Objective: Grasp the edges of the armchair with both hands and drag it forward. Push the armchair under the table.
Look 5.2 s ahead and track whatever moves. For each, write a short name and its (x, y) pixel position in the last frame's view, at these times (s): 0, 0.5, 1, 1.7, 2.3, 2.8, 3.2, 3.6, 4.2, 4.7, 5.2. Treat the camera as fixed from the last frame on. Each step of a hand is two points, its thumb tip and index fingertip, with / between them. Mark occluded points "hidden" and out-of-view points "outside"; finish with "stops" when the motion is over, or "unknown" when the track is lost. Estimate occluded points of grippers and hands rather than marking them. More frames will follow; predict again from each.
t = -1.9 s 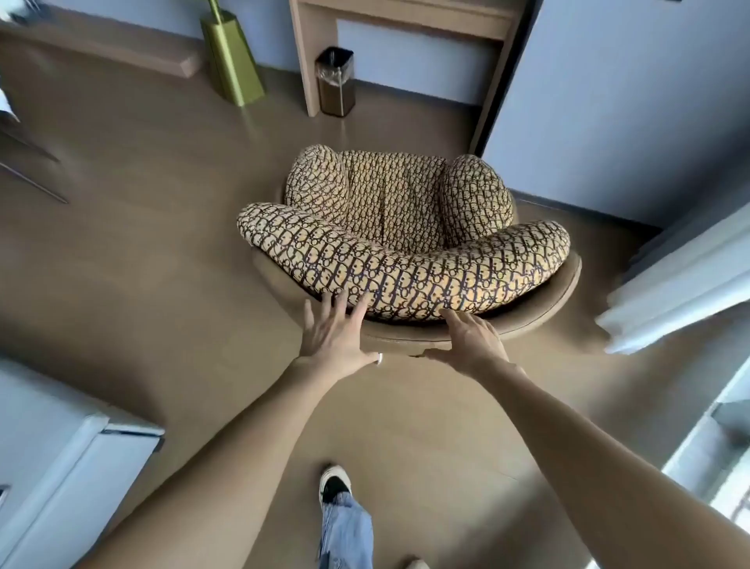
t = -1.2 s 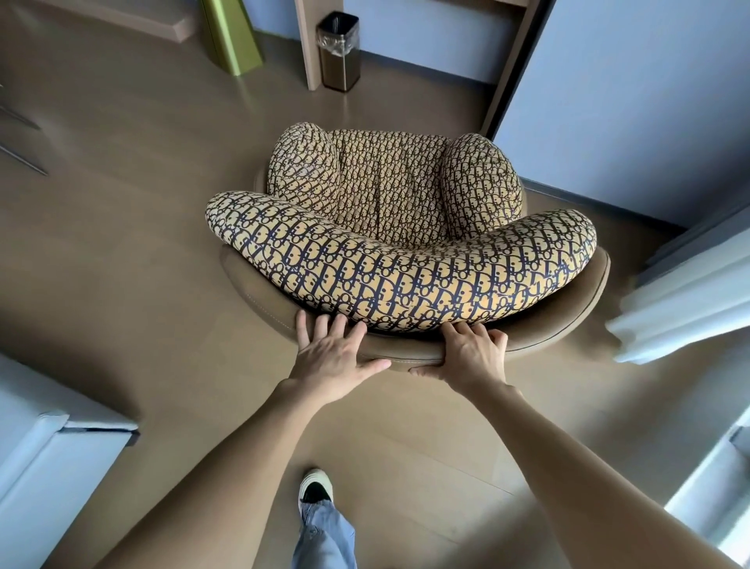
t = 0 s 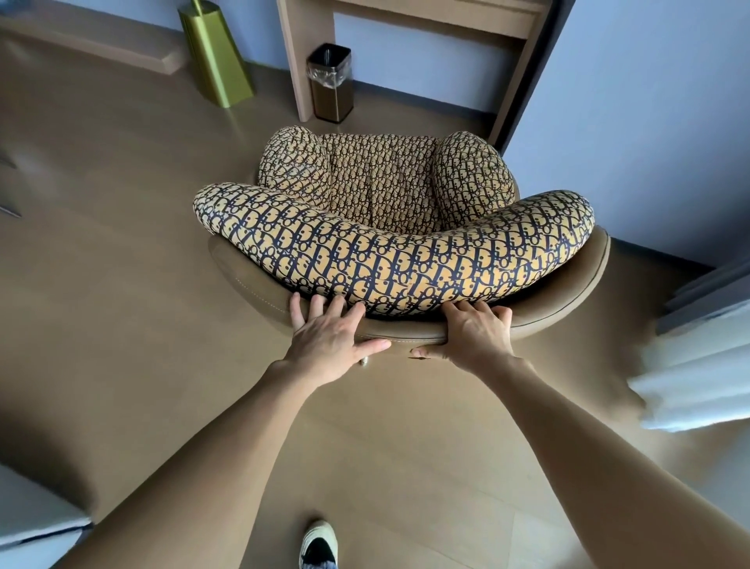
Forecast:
patterned tan and navy armchair: (396, 239) (393, 186) (389, 150) (392, 123) (394, 120) (398, 125) (400, 134) stops
left hand: (388, 340)/(357, 319) (375, 247)/(350, 240) (370, 183)/(348, 184) (374, 132)/(355, 135) (377, 121)/(359, 124) (380, 123)/(364, 123) (345, 89)/(348, 64) outside outside outside outside
right hand: (411, 352)/(446, 321) (396, 264)/(430, 245) (387, 202)/(419, 190) (390, 151)/(418, 141) (391, 134)/(419, 131) (397, 135)/(424, 129) (404, 96)/(416, 80) outside outside (229, 33)/(262, 20) (232, 21)/(262, 18)

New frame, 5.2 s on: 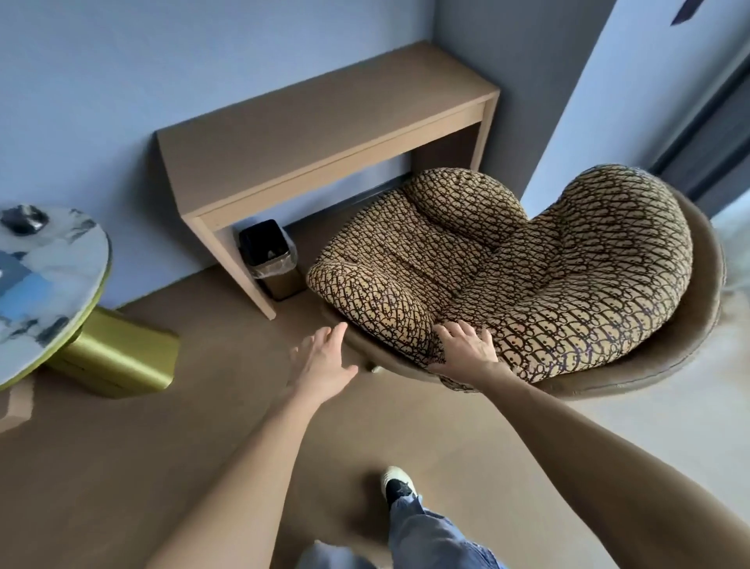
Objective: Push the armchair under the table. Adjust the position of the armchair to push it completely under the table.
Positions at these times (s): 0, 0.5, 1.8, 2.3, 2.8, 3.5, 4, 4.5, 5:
patterned tan and navy armchair: (510, 282) (510, 282) (465, 299) (451, 297) (435, 301) (443, 298) stops
left hand: (355, 364)/(342, 323) (312, 338)/(317, 302) (332, 321)/(343, 305) (312, 308)/(322, 297) (295, 303)/(308, 293) (283, 300)/(303, 288) (315, 305)/(341, 283) (382, 361)/(413, 318) (573, 365)/(594, 331)
right hand: (426, 366)/(436, 328) (361, 368)/(385, 337) (347, 337)/(361, 324) (325, 326)/(338, 314) (308, 325)/(322, 313) (294, 330)/(306, 309) (399, 343)/(425, 322) (436, 433)/(484, 402) (615, 427)/(651, 391)

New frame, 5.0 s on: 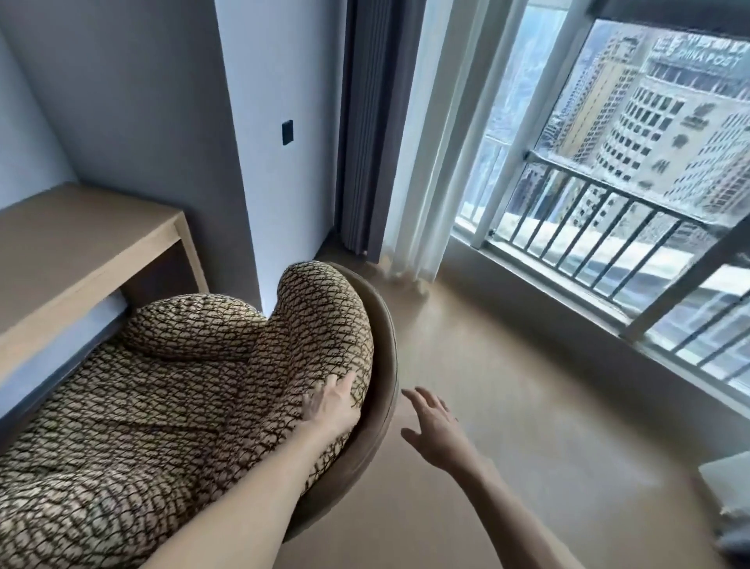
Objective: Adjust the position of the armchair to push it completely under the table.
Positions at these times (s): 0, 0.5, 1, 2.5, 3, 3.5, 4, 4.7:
patterned tan and navy armchair: (223, 417) (223, 417) (223, 417) (232, 429) (225, 426) (200, 407) (173, 397) (143, 397)
left hand: (356, 410)/(354, 373) (374, 349)/(358, 326) (382, 358)/(354, 333) (380, 462)/(344, 489) (368, 445)/(334, 473) (341, 411)/(306, 437) (309, 385)/(277, 411) (288, 374)/(256, 400)
right hand: (403, 433)/(404, 390) (406, 343)/(392, 321) (410, 353)/(386, 340) (401, 399)/(384, 381) (388, 385)/(373, 368) (355, 359)/(342, 345) (326, 336)/(313, 327) (309, 327)/(291, 323)

